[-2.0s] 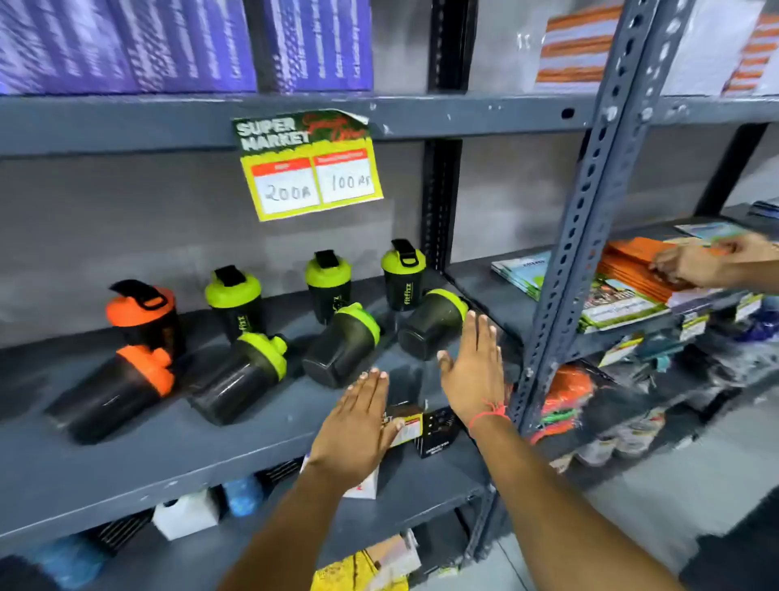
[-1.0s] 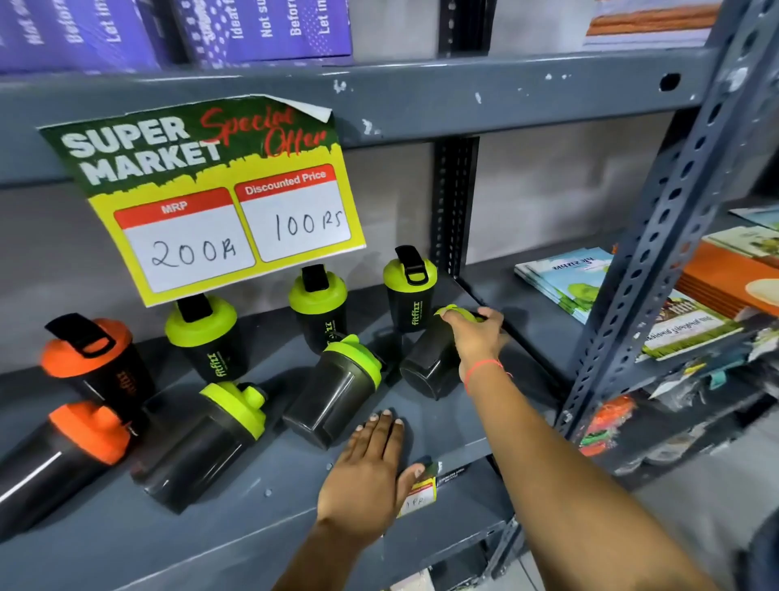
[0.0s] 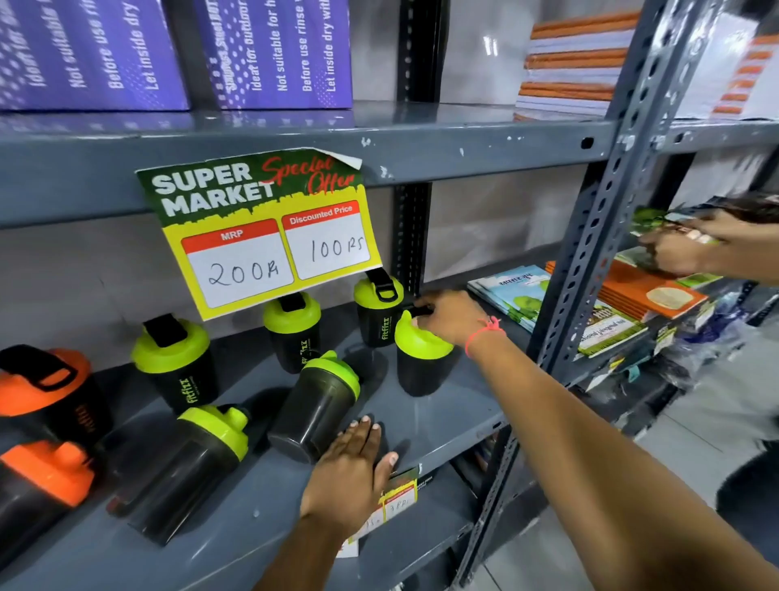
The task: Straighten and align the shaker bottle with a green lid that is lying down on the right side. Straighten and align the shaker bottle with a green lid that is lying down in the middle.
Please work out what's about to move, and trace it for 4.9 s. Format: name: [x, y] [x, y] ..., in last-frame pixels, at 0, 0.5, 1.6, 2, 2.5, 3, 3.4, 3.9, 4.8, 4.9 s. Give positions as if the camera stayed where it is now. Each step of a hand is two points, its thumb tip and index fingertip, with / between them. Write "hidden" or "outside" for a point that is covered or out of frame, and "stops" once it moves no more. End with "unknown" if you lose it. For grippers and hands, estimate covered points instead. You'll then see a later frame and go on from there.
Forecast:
left hand: [386, 440]/[373, 454] [385, 439]/[371, 450] [400, 452]/[377, 419] [384, 480]/[356, 457] [269, 529]/[260, 515] [259, 524]/[257, 518] [258, 524]/[253, 518] [272, 531]/[273, 461] [284, 521]/[273, 466] [286, 515]/[273, 473]
right hand: [417, 320]/[409, 307] [435, 355]/[397, 322] [404, 364]/[385, 302] [374, 306]/[384, 262] [289, 370]/[337, 355] [294, 408]/[314, 353] [307, 365]/[325, 326] [292, 362]/[309, 335] [310, 410]/[295, 338] [305, 410]/[303, 342]

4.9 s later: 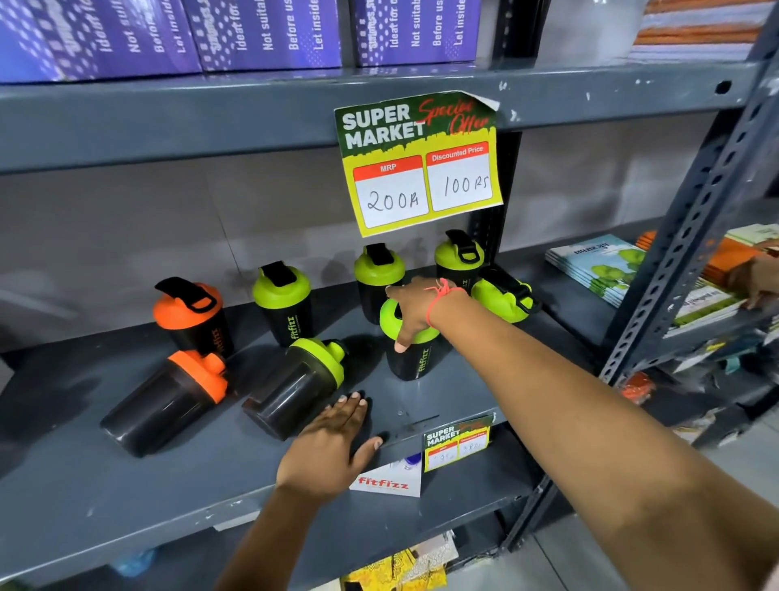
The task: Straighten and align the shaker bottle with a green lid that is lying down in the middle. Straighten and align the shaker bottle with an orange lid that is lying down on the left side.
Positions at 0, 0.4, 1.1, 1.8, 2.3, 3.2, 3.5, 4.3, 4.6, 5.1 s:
black shaker bottle with lime-green lid: [295, 386] [295, 386] [289, 377] [278, 368] [279, 371] [293, 371] [291, 370] [295, 363] stops
black shaker bottle with orange lid: [166, 402] [166, 402] [166, 402] [166, 402] [166, 402] [166, 402] [166, 402] [162, 403] [147, 392] [105, 405]
left hand: [381, 431]/[363, 402] [362, 450]/[347, 434] [208, 465]/[217, 471] [214, 475]/[226, 450] [206, 478]/[231, 434] [208, 478]/[229, 428] [204, 483]/[230, 426] [98, 512]/[108, 497] [91, 510]/[100, 494] [89, 511]/[96, 500]
right hand: [396, 349]/[393, 292] [338, 273]/[379, 220] [279, 342]/[326, 325] [304, 328]/[266, 309] [274, 366]/[268, 308] [269, 382]/[269, 305] [253, 373]/[284, 316] [141, 369]/[215, 349] [135, 364]/[186, 331] [101, 370]/[129, 344]

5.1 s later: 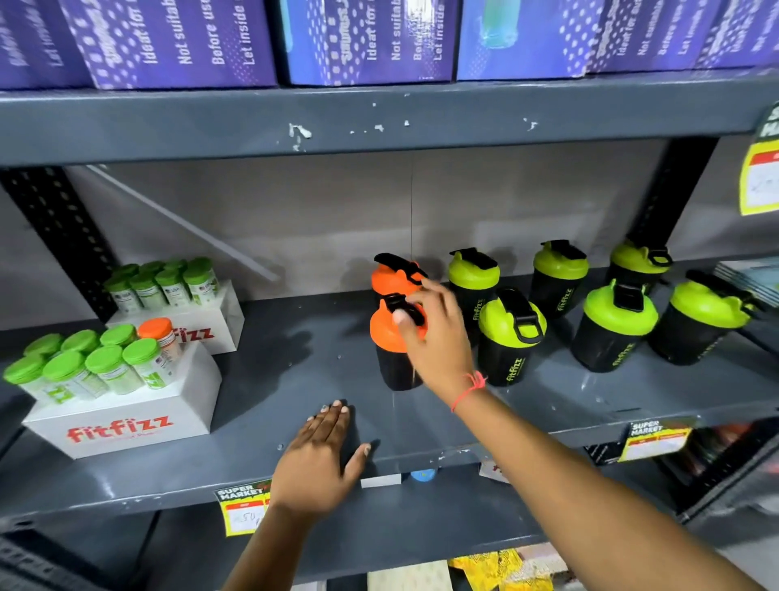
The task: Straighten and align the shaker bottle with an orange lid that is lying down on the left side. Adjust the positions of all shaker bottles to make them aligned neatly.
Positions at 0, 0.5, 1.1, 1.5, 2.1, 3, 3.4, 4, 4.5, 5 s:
black shaker bottle with orange lid: [398, 345] [404, 356] [408, 357] stops
left hand: [364, 431]/[340, 427] [369, 437]/[344, 415] [371, 437]/[346, 415] [372, 439]/[345, 404] [404, 394]/[392, 358] [427, 412]/[404, 388] [511, 392]/[494, 347] [498, 401]/[472, 370] [608, 373]/[571, 335] [622, 387]/[579, 342]
right hand: [397, 315]/[405, 299] [411, 318]/[399, 294] [397, 356]/[395, 315] [380, 338]/[402, 301] [431, 400]/[413, 358] [514, 424]/[504, 370] [528, 392]/[513, 345] [550, 405]/[535, 348] [617, 377]/[602, 334] [623, 386]/[605, 337]

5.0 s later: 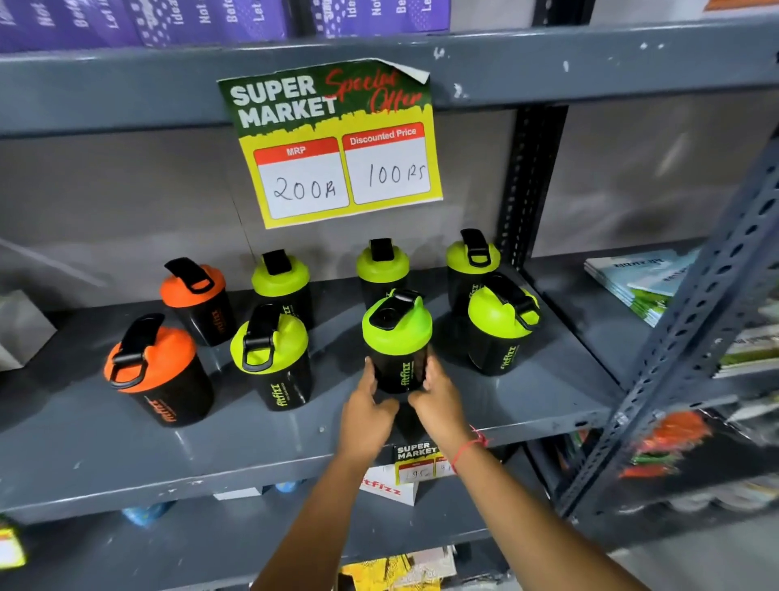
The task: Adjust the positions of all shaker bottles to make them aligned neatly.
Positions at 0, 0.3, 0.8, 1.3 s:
left hand: [395, 406]/[374, 353] [430, 401]/[435, 394] [489, 383]/[481, 338] [487, 377]/[464, 351]
right hand: [407, 403]/[411, 346] [511, 392]/[511, 367] [519, 379]/[499, 338] [546, 403]/[549, 363]

